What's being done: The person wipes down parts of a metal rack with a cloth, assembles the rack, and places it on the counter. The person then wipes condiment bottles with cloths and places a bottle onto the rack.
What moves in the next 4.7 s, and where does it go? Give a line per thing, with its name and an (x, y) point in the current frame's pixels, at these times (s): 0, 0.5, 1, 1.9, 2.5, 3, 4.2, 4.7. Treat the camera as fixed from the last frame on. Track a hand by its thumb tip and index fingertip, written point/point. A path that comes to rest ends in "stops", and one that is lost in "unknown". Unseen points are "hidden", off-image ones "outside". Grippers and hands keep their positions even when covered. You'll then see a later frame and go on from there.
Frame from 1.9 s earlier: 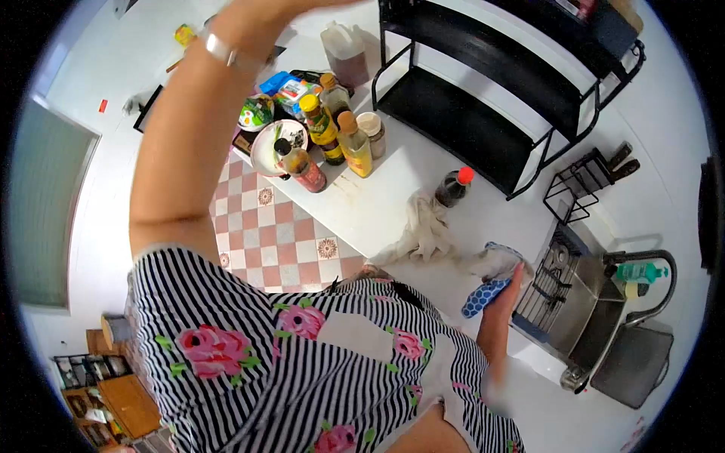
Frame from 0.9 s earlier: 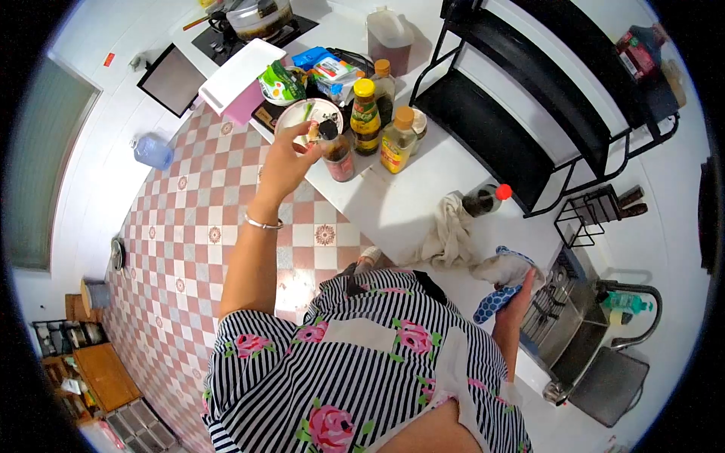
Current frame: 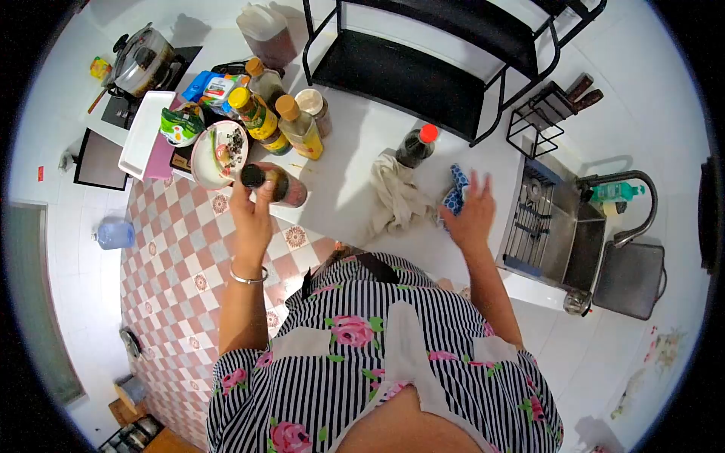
dark sauce bottle with red label and black cap: (278, 185) (340, 196) (343, 194) (349, 189) (349, 189) (345, 185) (362, 177) (367, 176)
off-white cloth: (397, 195) (397, 184) (337, 194) (392, 163) (359, 175) (360, 184) (365, 192) (357, 189)
blue patterned and grey cloth: (455, 195) (457, 210) stops
left hand: (271, 181)/(267, 171) (346, 201)/(339, 185) (353, 201)/(347, 183) (358, 197)/(346, 181) (349, 194)/(343, 175) (354, 194)/(352, 180) (362, 193)/(356, 178) (368, 197)/(362, 179)
right hand: (437, 214)/(463, 176) (414, 192)/(413, 171) (332, 179)/(341, 161) (389, 144)/(388, 137) (359, 151)/(354, 147) (367, 174)/(363, 164) (344, 192)/(360, 171) (338, 182)/(354, 168)

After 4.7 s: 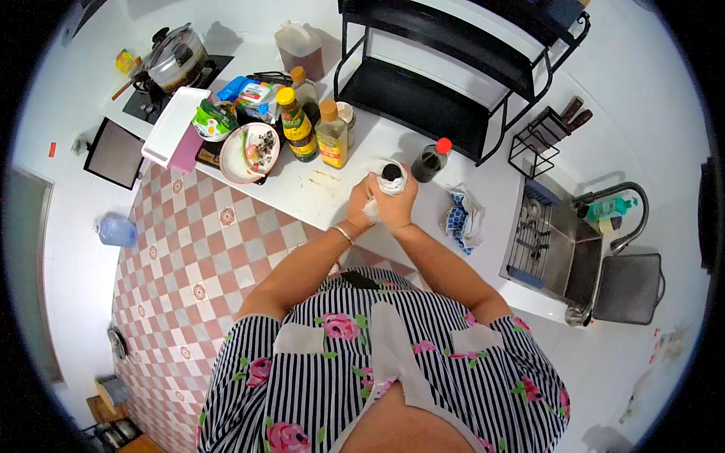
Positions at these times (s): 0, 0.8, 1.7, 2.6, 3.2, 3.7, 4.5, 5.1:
dark sauce bottle with red label and black cap: (390, 179) (392, 180) (386, 164) (410, 189) (398, 178) (400, 184) (397, 183) (392, 178)
off-white cloth: (383, 188) (422, 150) (417, 126) (417, 138) (422, 130) (407, 124) (381, 138) (425, 169)
left hand: (391, 197)/(386, 181) (395, 217)/(382, 173) (386, 198)/(365, 161) (407, 245)/(408, 202) (399, 225)/(390, 185) (410, 240)/(405, 202) (400, 249)/(408, 209) (402, 233)/(397, 201)
right hand: (366, 181)/(380, 169) (405, 148)/(408, 134) (400, 124)/(408, 107) (420, 173)/(409, 130) (406, 147)/(410, 123) (410, 152)/(407, 123) (409, 198)/(391, 126) (382, 208)/(387, 152)

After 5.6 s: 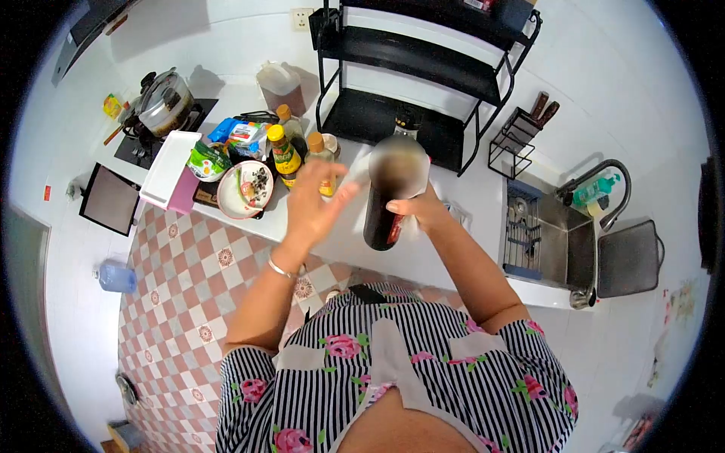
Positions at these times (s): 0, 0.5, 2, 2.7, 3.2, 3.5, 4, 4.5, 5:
dark sauce bottle with red label and black cap: (390, 198) (382, 234) (383, 194) (392, 210) (346, 196) (357, 201) (374, 211) (363, 204) (373, 207)
off-white cloth: (415, 181) (402, 223) (405, 218) (382, 230) (403, 211) (367, 212) (409, 187) (380, 210) (383, 221)
left hand: (366, 202)/(350, 170) (405, 188)/(395, 207) (327, 121)/(336, 154) (375, 189)/(369, 202) (309, 167)/(312, 183) (349, 174)/(349, 194) (356, 180)/(356, 197) (373, 194)/(369, 206) (391, 204)/(380, 200)
right hand: (388, 209)/(381, 161) (385, 252)/(368, 207) (393, 186)/(369, 183) (393, 199)/(371, 207) (421, 187)/(393, 186) (365, 231)/(370, 195) (420, 177)/(406, 172) (383, 199)/(391, 188) (372, 227)/(378, 201)

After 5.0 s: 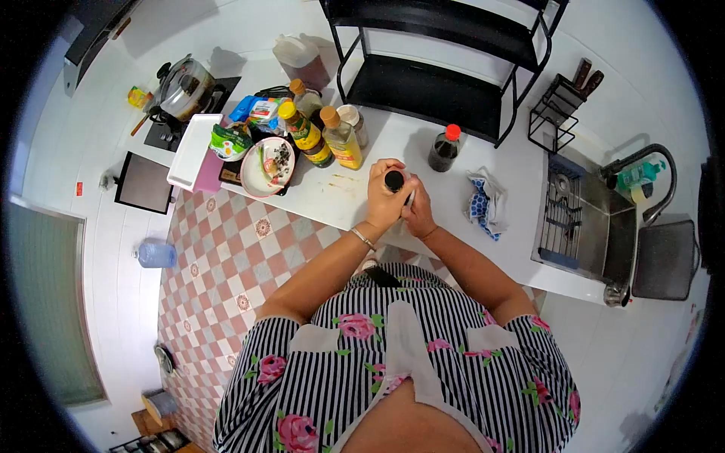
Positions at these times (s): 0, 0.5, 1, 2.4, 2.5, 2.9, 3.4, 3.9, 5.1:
dark sauce bottle with red label and black cap: (393, 186) (395, 185) (389, 191) (384, 194) (387, 194) (386, 195) (380, 185) (403, 185) (428, 193)
off-white cloth: (408, 198) (408, 203) (425, 233) (378, 200) (379, 200) (385, 214) (385, 199) (385, 193) (377, 172)
left hand: (414, 181)/(402, 177) (417, 182)/(406, 183) (402, 237)/(388, 201) (402, 213)/(391, 182) (402, 215)/(392, 184) (388, 204)/(386, 190) (389, 196)/(391, 189) (399, 178)/(404, 162) (390, 188)/(374, 160)
right hand: (394, 205)/(402, 176) (391, 214)/(409, 196) (454, 202)/(424, 206) (382, 171)/(385, 178) (383, 173)/(389, 178) (389, 160)/(398, 170) (405, 145)/(409, 161) (413, 142)/(420, 157) (465, 155)/(466, 172)

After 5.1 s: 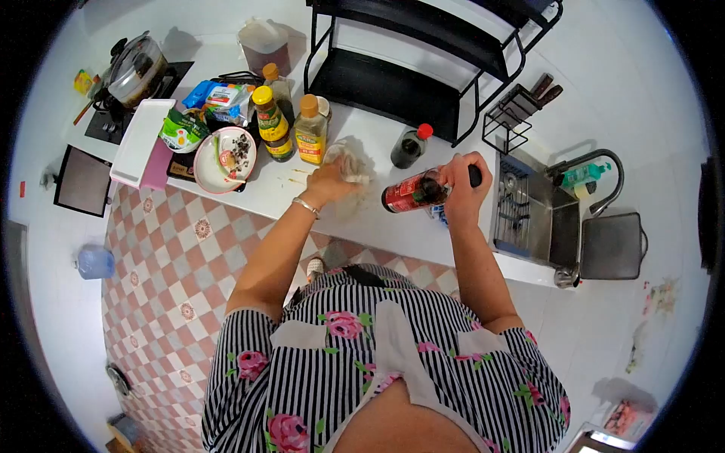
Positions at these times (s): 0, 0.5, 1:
dark sauce bottle with red label and black cap: (424, 189) (421, 193) (395, 184)
off-white cloth: (349, 168) (365, 164) (365, 164)
blue patterned and grey cloth: (437, 212) (437, 212) (449, 201)
left hand: (359, 184)/(340, 155) (413, 225)/(409, 189) (401, 222)/(396, 188)
right hand: (457, 154)/(457, 170) (466, 150)/(459, 141) (469, 195)/(473, 192)

